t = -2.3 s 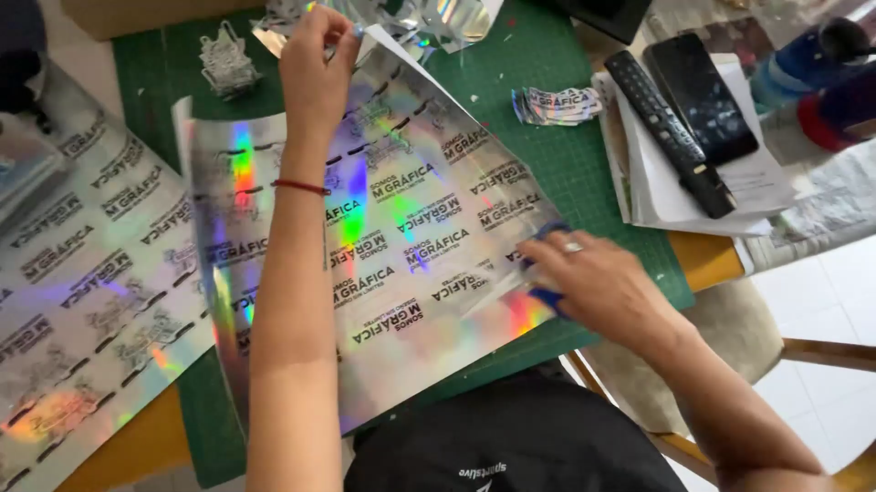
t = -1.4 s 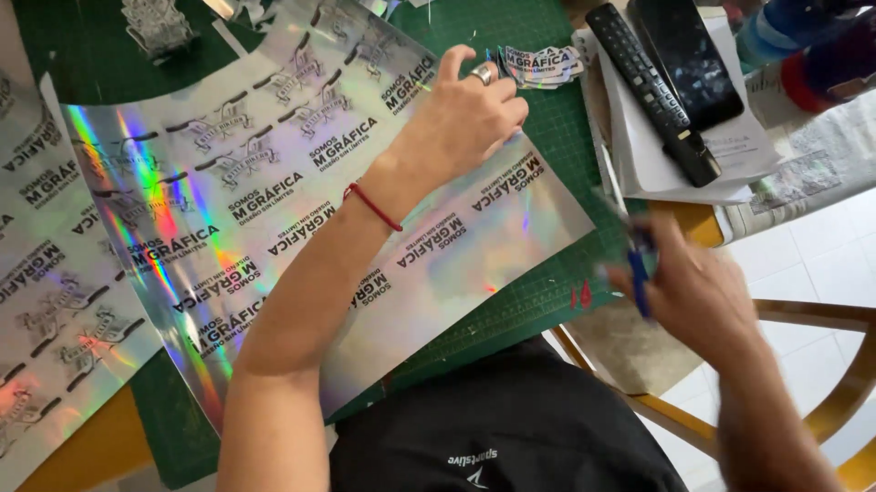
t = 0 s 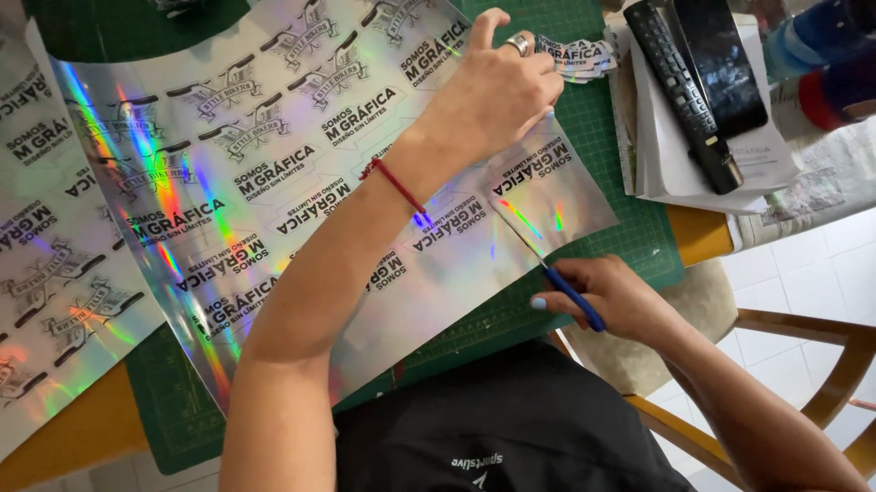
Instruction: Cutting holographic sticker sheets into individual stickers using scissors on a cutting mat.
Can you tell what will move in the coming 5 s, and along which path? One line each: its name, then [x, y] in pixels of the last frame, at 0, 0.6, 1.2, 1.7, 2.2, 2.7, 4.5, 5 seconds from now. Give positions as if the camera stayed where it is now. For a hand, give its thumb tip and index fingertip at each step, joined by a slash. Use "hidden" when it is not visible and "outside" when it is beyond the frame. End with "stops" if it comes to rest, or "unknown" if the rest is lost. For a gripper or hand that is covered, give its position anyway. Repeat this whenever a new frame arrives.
blue-handled scissors: [547, 269] [550, 262] [532, 251] [529, 241] [526, 236] [528, 245] [492, 205] [490, 202]
left hand: [542, 96]/[540, 98] [517, 89]/[538, 99] [518, 92]/[535, 112] [526, 97]/[536, 105] [537, 87]/[537, 89] [512, 87]/[539, 86] outside outside
right hand: [531, 301]/[571, 309] [541, 293]/[584, 316] [514, 277]/[543, 287] [515, 268]/[543, 284] [535, 270]/[527, 263] [520, 272]/[549, 278] [476, 225]/[505, 242] [472, 220]/[487, 232]

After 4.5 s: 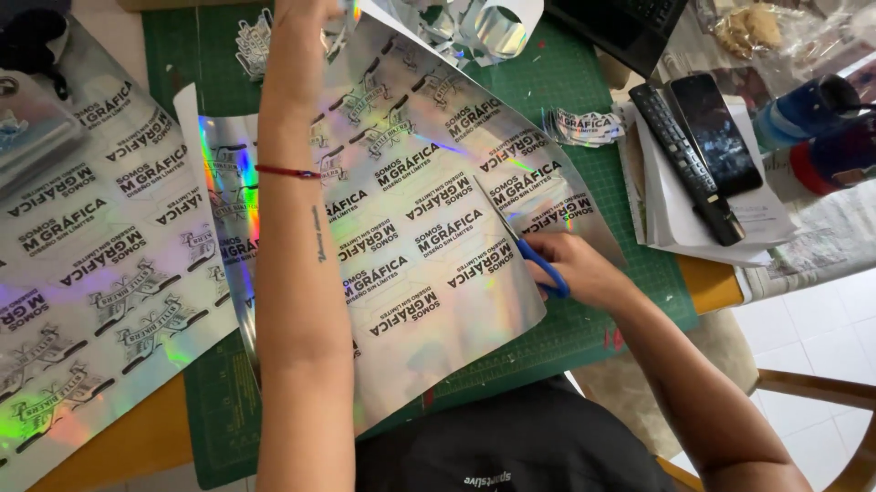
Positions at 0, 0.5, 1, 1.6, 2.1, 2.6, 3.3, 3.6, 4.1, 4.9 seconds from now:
blue-handled scissors: [523, 246] [520, 244] [509, 229] [500, 220] [499, 215] [488, 197] [477, 180] [473, 172] [469, 158] [461, 138]
large holographic sticker sheet: [390, 225] [385, 223] [384, 215] [381, 221] [388, 223] [385, 227] [381, 229] [380, 226] [378, 234] [377, 240]
left hand: [333, 10]/[329, 9] [371, 15]/[381, 7] [376, 18]/outside [392, 21]/[396, 1] [399, 32]/[402, 9] [397, 42]/[405, 5] [395, 39]/[402, 28] [398, 40]/[406, 25] [396, 40]/[404, 23] [402, 49]/[415, 28]
right hand: [509, 262]/[533, 280] [505, 258]/[515, 272] [500, 249]/[512, 262] [489, 235]/[508, 252] [494, 233]/[512, 247] [487, 216]/[500, 227] [480, 201]/[492, 212] [473, 193]/[481, 207] [464, 179]/[477, 193] [452, 158]/[463, 176]

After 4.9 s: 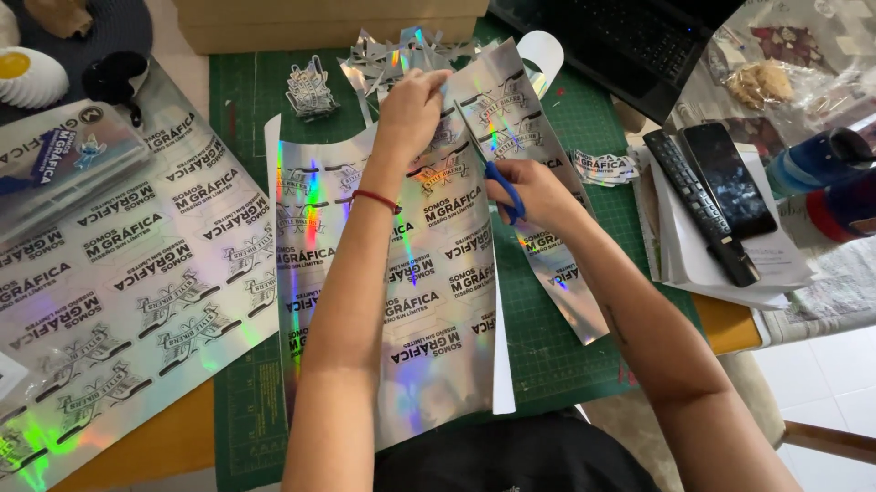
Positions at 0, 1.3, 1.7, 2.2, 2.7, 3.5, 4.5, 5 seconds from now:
blue-handled scissors: [490, 168] [489, 148] [508, 229] [526, 314] [606, 251] [638, 380] [564, 327] [549, 314]
large holographic sticker sheet: [404, 260] [401, 265] [382, 260] [382, 253] [416, 249] [411, 254] [397, 254] [387, 252]
left hand: [438, 88]/[451, 70] [441, 104]/[450, 65] [405, 88]/[416, 46] [356, 71]/[358, 27] [397, 72]/[387, 14] [517, 179]/[518, 193] [524, 183]/[515, 189] [532, 188]/[519, 195]
right hand: [481, 185]/[490, 202] [482, 164]/[474, 168] [481, 250]/[502, 241] [503, 345]/[530, 282] [576, 265]/[593, 248] [624, 411]/[640, 382] [554, 360]/[581, 350] [540, 348]/[578, 338]

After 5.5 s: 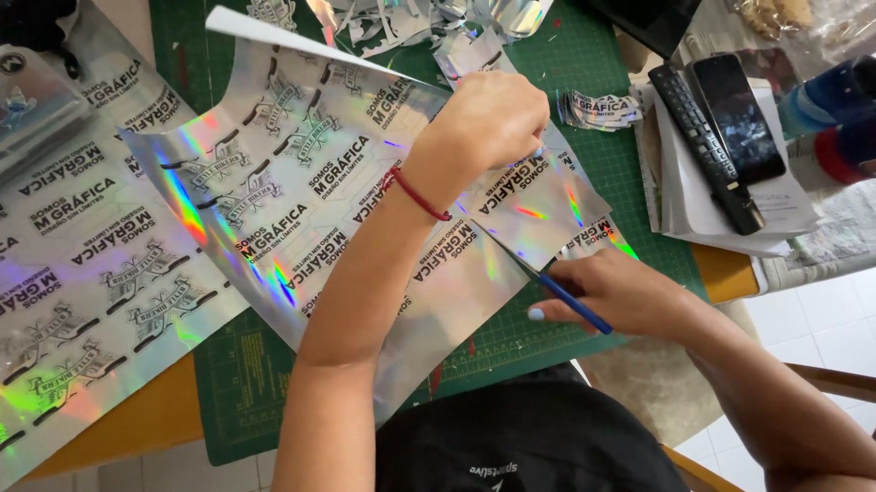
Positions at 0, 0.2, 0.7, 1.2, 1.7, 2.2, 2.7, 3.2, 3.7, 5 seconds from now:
blue-handled scissors: [543, 279] [531, 269] [523, 265] [525, 258] [504, 251] [501, 246] [486, 235] [484, 234] [476, 225] [451, 200]
large holographic sticker sheet: [363, 219] [361, 216] [361, 219] [360, 211] [361, 208] [363, 213] [346, 217] [359, 212] [353, 212] [343, 212]
left hand: [529, 137]/[509, 140] [522, 137]/[512, 139] [512, 134]/[513, 136] [512, 137]/[509, 137] [507, 134]/[517, 139] [512, 136]/[522, 133] [478, 99]/[510, 72] outside outside outside
right hand: [533, 313]/[575, 304] [518, 300]/[561, 299] [509, 294]/[547, 294] [528, 289]/[542, 288] [508, 272]/[524, 278] [516, 263]/[524, 273] [479, 255]/[504, 261] [475, 254]/[501, 261] [479, 243]/[497, 253] [456, 222]/[470, 229]

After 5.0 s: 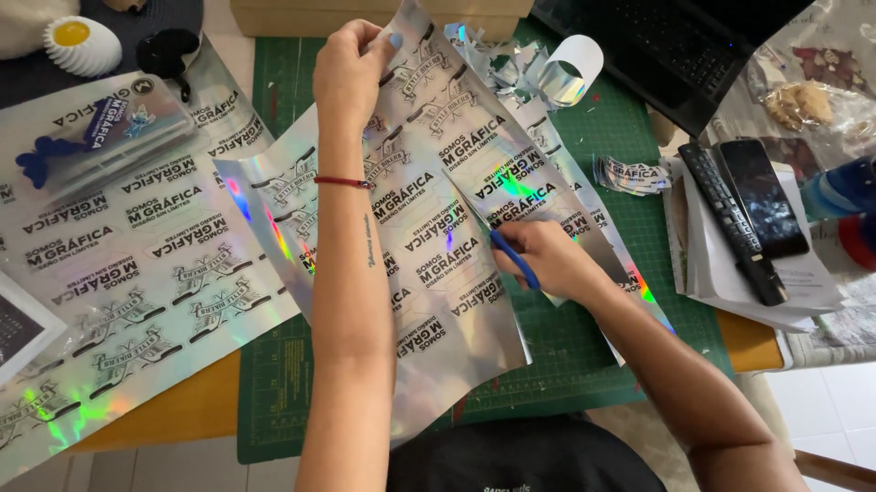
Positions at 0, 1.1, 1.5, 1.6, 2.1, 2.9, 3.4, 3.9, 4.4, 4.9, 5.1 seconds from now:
blue-handled scissors: [495, 239] [473, 207] [477, 207] [473, 199] [477, 209] [472, 195] [470, 181] [469, 162] [470, 150] [549, 221] [523, 244]
large holographic sticker sheet: [394, 239] [393, 235] [396, 236] [395, 235] [391, 248] [384, 252] [383, 255] [387, 252] stops
holographic sticker strip: hidden hidden hidden hidden hidden hidden hidden hidden [533, 246] [533, 246] [520, 233]
left hand: [395, 34]/[391, 52] [414, 40]/[420, 49] [422, 49]/[434, 47] [427, 52]/[440, 43] [435, 81]/[453, 65] [417, 91]/[433, 84] [412, 92]/[440, 82] [408, 91]/[447, 68] [413, 103]/[431, 64] [405, 99]/[436, 94] [399, 93]/[426, 89]
right hand: [498, 259]/[509, 267] [476, 225]/[483, 232] [475, 224]/[484, 234] [474, 220]/[482, 228] [475, 228]/[485, 241] [470, 211]/[478, 223] [465, 197]/[475, 209] [460, 178]/[469, 195] [463, 168]/[471, 181] [539, 235]/[557, 214] [534, 252]/[540, 226]

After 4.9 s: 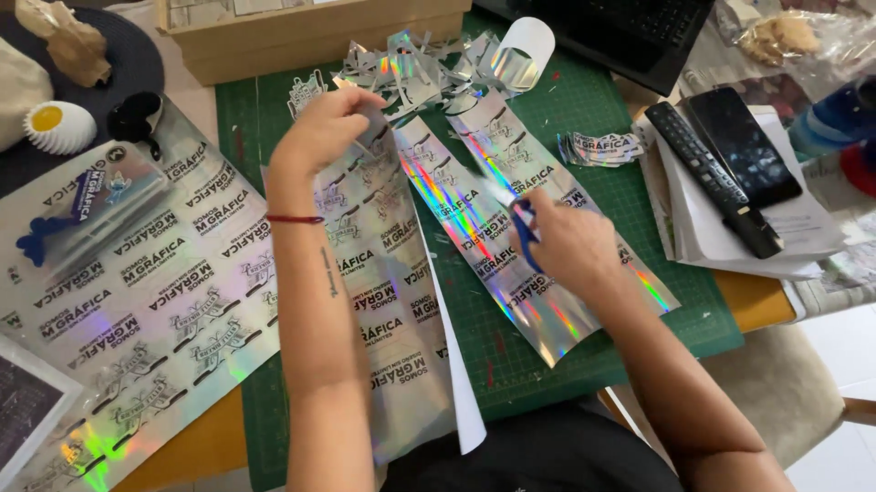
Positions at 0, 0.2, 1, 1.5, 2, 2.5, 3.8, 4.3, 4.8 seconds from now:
blue-handled scissors: [519, 216] [500, 242] [619, 197] [505, 306] [562, 258] [595, 252] [689, 223] [606, 287] [589, 295]
large holographic sticker sheet: [367, 273] [366, 271] [367, 270] [379, 260] [416, 244] [445, 237] [448, 216] [464, 223] [460, 238]
holographic sticker strip: [486, 243] [477, 238] [572, 216] [553, 204] stops
left hand: [353, 125]/[385, 112] [343, 121]/[371, 111] [369, 102]/[392, 88] [341, 104]/[353, 84] [345, 95]/[342, 67] [484, 144]/[472, 144] [436, 149]/[462, 134] [412, 146]/[448, 121] [429, 162]/[454, 135]
right hand: [510, 232]/[526, 207] [511, 249]/[514, 221] [626, 214]/[629, 183] [479, 353]/[506, 292] [553, 277]/[558, 243] [579, 248]/[592, 226] [630, 245]/[679, 210] [586, 312]/[597, 309] [572, 336]/[585, 312]

